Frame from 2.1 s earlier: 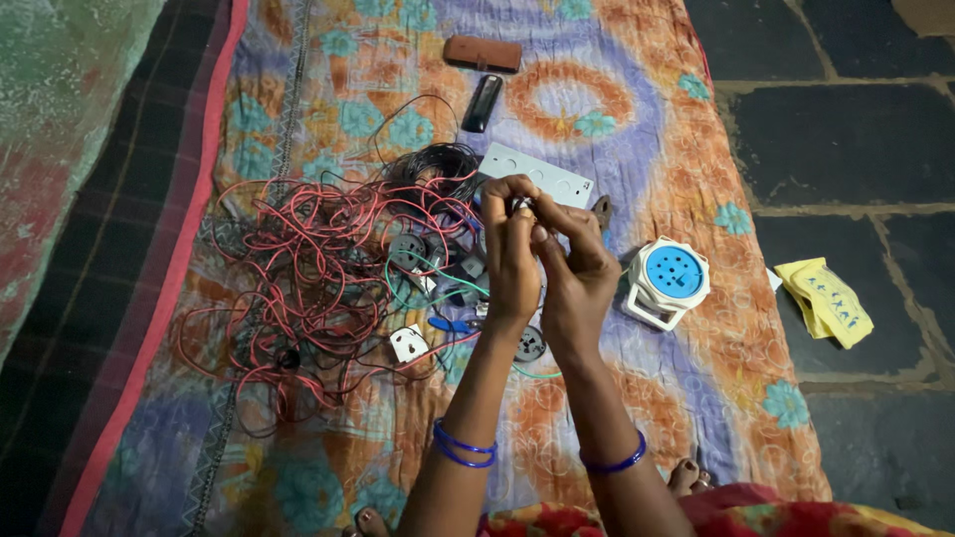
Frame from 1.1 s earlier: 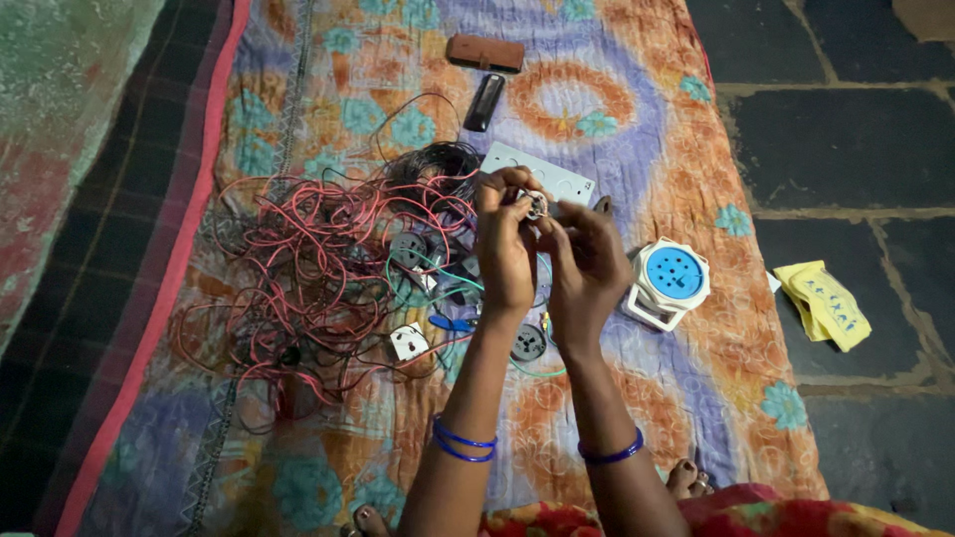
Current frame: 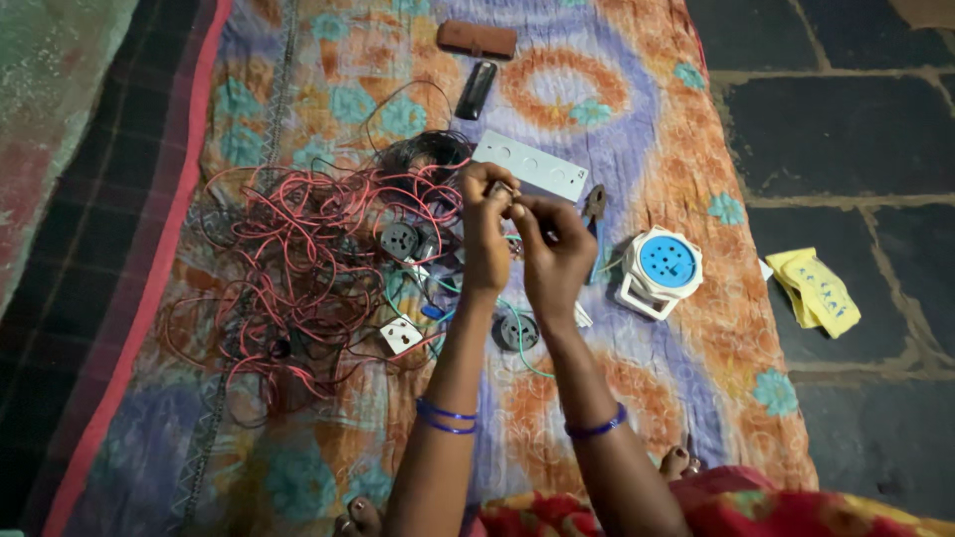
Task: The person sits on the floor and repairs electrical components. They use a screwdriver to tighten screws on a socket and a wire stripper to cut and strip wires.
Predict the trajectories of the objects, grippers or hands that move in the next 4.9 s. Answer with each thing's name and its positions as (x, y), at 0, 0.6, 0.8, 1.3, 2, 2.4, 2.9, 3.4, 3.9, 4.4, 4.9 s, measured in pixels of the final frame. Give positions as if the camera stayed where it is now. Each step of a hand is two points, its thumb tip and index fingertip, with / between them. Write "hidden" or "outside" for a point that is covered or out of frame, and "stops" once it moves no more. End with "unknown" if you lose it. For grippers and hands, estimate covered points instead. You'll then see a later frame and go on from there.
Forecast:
small round socket with green wires: (506, 197) (489, 217) (487, 219) (482, 216) (488, 210) (490, 204) (488, 203) (509, 188) (513, 188) (497, 218) (499, 231)
left hand: (499, 194)/(502, 179) (478, 218)/(479, 197) (478, 220)/(478, 199) (472, 220)/(477, 201) (474, 213)/(489, 200) (475, 205)/(478, 188) (473, 200)/(482, 181) (501, 194)/(507, 174) (507, 188)/(500, 179) (494, 230)/(486, 216) (500, 243)/(498, 218)
right hand: (519, 208)/(521, 204) (503, 222)/(504, 215) (501, 223)/(501, 221) (491, 226)/(499, 222) (498, 208)/(495, 195) (511, 193)/(516, 196) (505, 206)/(498, 193) (533, 182)/(526, 177) (530, 184)/(530, 185) (537, 248)/(538, 246) (538, 274)/(544, 274)

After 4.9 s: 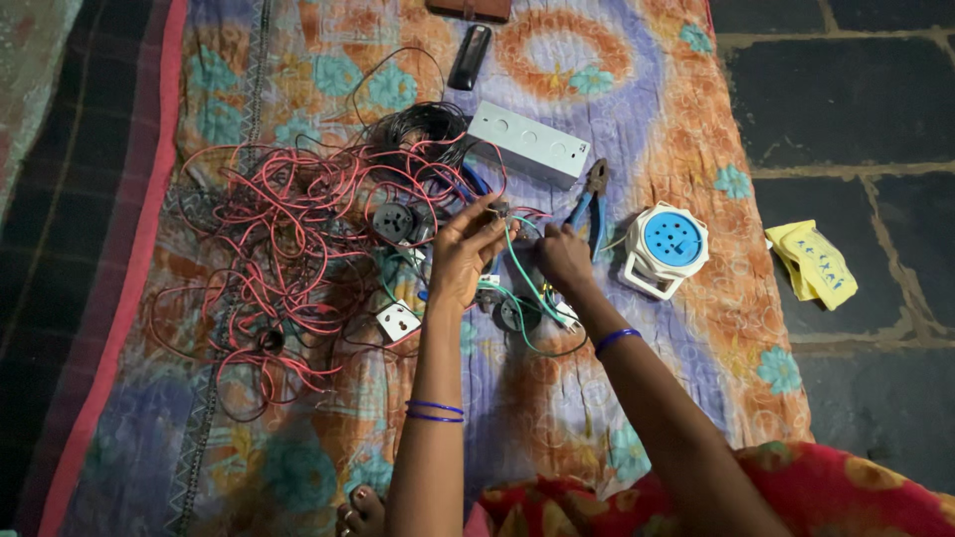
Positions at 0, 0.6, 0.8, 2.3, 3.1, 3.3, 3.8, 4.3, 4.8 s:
small round socket with green wires: (498, 210) (503, 201) (504, 197) (500, 192) (501, 194) (483, 194) (486, 199) (497, 197) (502, 198)
left hand: (500, 223)/(498, 196) (496, 215)/(492, 186) (498, 213)/(494, 183) (500, 208)/(494, 176) (498, 211)/(492, 180) (475, 204)/(472, 175) (474, 213)/(478, 187) (488, 211)/(489, 183) (496, 210)/(495, 186)
right hand: (537, 254)/(543, 254) (558, 189)/(552, 185) (532, 190)/(531, 183) (506, 193)/(516, 183) (540, 186)/(542, 179) (573, 178)/(573, 173) (526, 260)/(531, 258) (548, 187)/(559, 182) (518, 193)/(530, 188)

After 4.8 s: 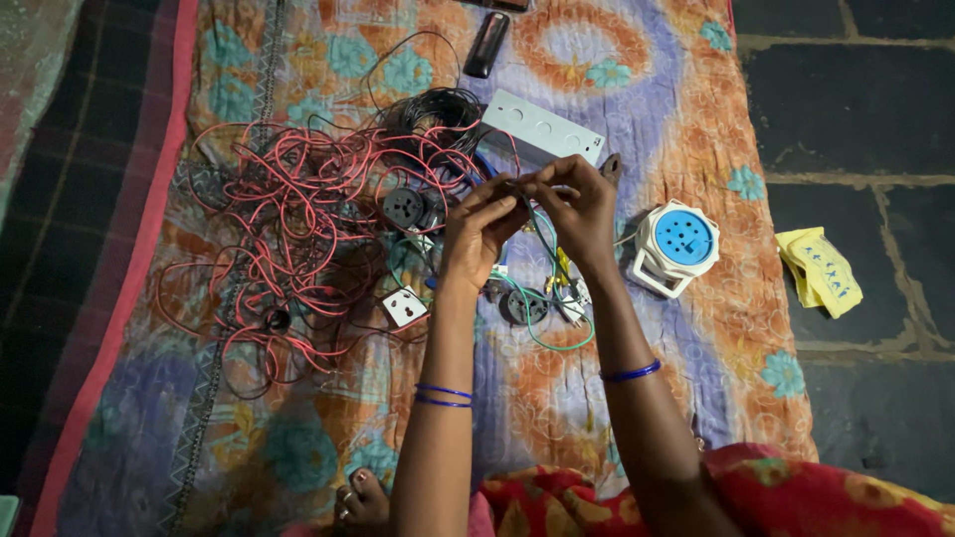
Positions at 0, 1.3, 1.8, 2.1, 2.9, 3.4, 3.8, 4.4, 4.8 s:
right hand: (532, 185)/(544, 180) (519, 188)/(523, 176) (514, 190)/(517, 180) (511, 186)/(517, 174) (529, 171)/(538, 170) (584, 227)/(588, 234) (558, 244)/(558, 243) (570, 167)/(567, 164) (531, 190)/(533, 178)

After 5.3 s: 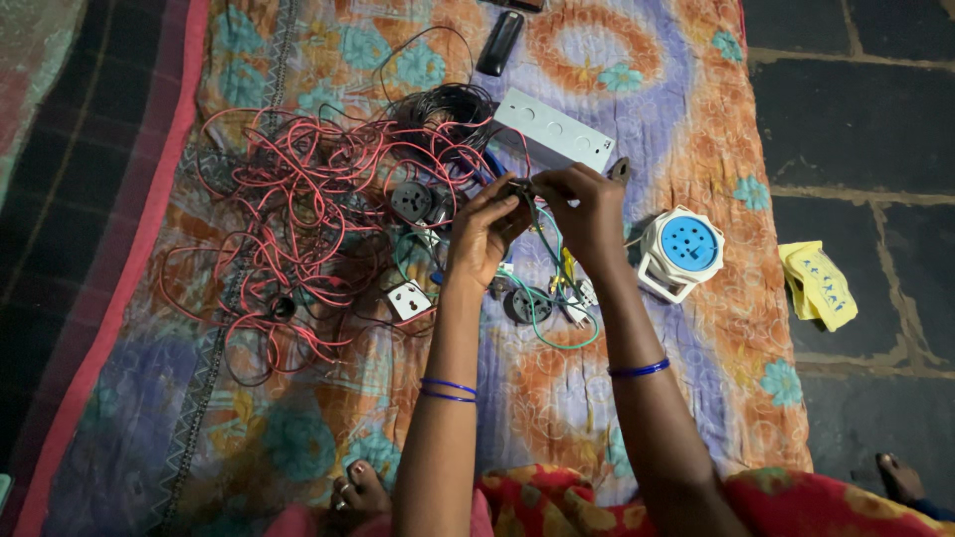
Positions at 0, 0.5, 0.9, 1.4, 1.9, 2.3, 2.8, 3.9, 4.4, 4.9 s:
yellow screwdriver: (567, 261) (567, 261) (567, 261) (567, 261) (567, 261) (567, 261) (567, 261) (592, 148) stops
right hand: (538, 188)/(540, 179) (538, 192)/(538, 182) (534, 192)/(544, 184) (540, 191)/(540, 181) (533, 188)/(545, 187) (612, 163)/(600, 171) (561, 260)/(573, 258) (594, 145)/(615, 124) stops

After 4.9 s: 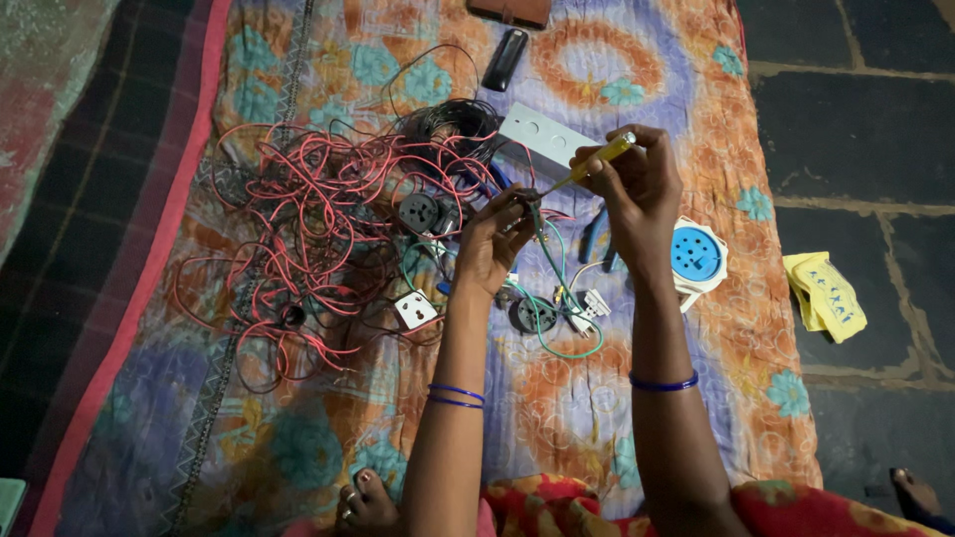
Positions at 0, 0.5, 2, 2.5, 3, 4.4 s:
small round socket with green wires: (528, 198) (516, 195) (511, 192) (504, 191) (507, 191) (535, 191)
yellow screwdriver: (594, 161) (598, 161) (593, 165) (574, 173) (575, 178) (606, 181)
left hand: (515, 209)/(517, 189) (503, 207)/(505, 182) (499, 204)/(502, 179) (493, 204)/(496, 176) (499, 203)/(499, 180) (528, 206)/(528, 177)
right hand: (595, 159)/(613, 139) (601, 159)/(622, 141) (597, 167)/(618, 145) (577, 175)/(588, 153) (569, 182)/(566, 172) (590, 194)/(611, 179)

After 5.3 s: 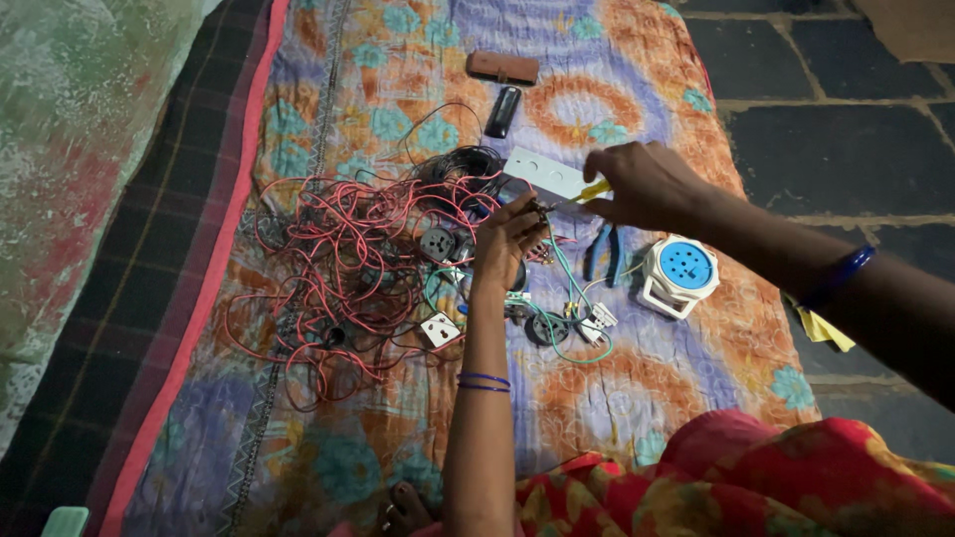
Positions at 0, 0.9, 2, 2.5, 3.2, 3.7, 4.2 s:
yellow screwdriver: (591, 191) (592, 191) (600, 191) (594, 192) (595, 197) (591, 193) (611, 179)
right hand: (590, 201)/(597, 185) (584, 197)/(600, 188) (589, 202)/(610, 196) (588, 200)/(601, 192) (593, 206)/(600, 190) (582, 198)/(606, 196) (613, 191)/(612, 176)

